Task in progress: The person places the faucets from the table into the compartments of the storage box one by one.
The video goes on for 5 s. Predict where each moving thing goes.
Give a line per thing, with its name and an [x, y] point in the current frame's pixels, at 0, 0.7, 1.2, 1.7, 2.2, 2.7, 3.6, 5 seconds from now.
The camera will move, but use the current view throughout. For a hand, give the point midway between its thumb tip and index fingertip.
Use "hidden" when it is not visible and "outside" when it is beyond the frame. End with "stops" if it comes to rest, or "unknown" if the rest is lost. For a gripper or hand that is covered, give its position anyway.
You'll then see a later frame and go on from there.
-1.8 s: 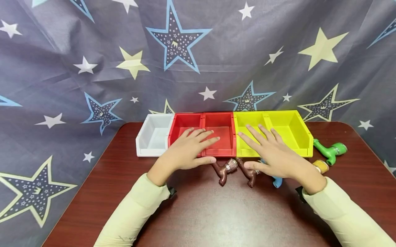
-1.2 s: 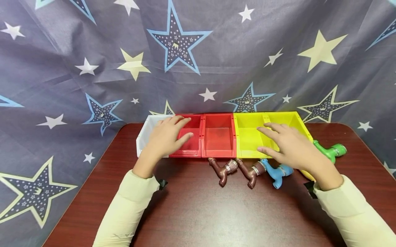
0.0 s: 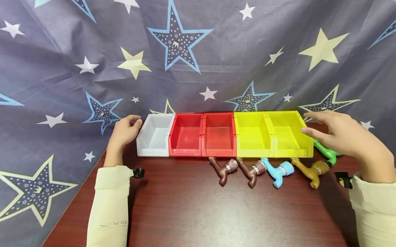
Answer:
green plastic faucet: [329, 154] [329, 154] [329, 154] [331, 154] [331, 154] [332, 145] [332, 131] [297, 134]
left hand: [137, 118] [138, 125] stops
right hand: [296, 123] [315, 131] [311, 141] [314, 152] [314, 155] [318, 146] [314, 131] [286, 137]

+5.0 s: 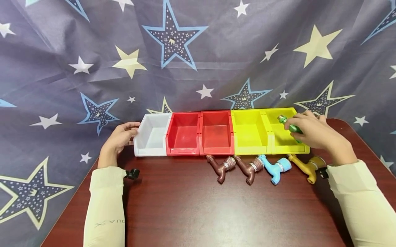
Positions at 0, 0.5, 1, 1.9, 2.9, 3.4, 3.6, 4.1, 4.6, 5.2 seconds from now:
green plastic faucet: [293, 128] [284, 128] [281, 130] [279, 136] [284, 136] stops
right hand: [282, 133] [273, 133] [271, 135] [269, 136] [280, 134] [291, 143] [293, 148] [297, 161] [297, 175] [299, 178]

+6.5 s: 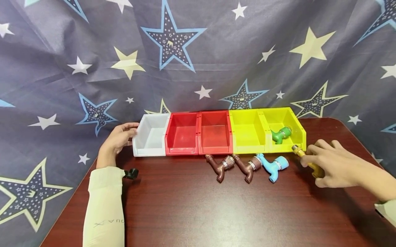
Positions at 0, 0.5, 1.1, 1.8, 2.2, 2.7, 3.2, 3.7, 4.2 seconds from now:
yellow plastic faucet: [314, 167] [307, 156] [282, 137] [268, 131] [260, 128] [250, 127] [245, 129] [243, 132] [242, 133]
right hand: [303, 174] [296, 164] [275, 148] [261, 140] [252, 138] [243, 135] [238, 137] [236, 138] [235, 138]

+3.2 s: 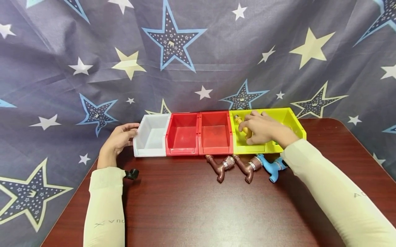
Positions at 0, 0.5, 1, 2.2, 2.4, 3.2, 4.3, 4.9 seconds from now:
right hand: [238, 137] [237, 139] [236, 139] [235, 138] [235, 137] [241, 137] [257, 155] [262, 169]

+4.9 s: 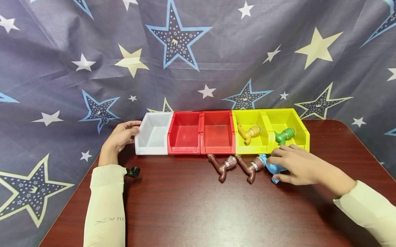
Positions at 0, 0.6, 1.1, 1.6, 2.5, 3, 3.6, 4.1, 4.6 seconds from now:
blue plastic faucet: [274, 169] [275, 171] [276, 172] [280, 172] [282, 168] [273, 156] [253, 145] [239, 137] [227, 131]
right hand: [264, 170] [262, 177] [264, 178] [270, 179] [273, 174] [266, 163] [247, 152] [233, 144] [220, 139]

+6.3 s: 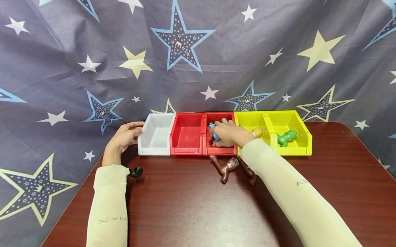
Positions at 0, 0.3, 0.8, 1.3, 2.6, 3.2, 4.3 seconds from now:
right hand: [207, 142] [207, 143] [208, 143] [209, 140] [225, 131] [244, 126] [283, 114]

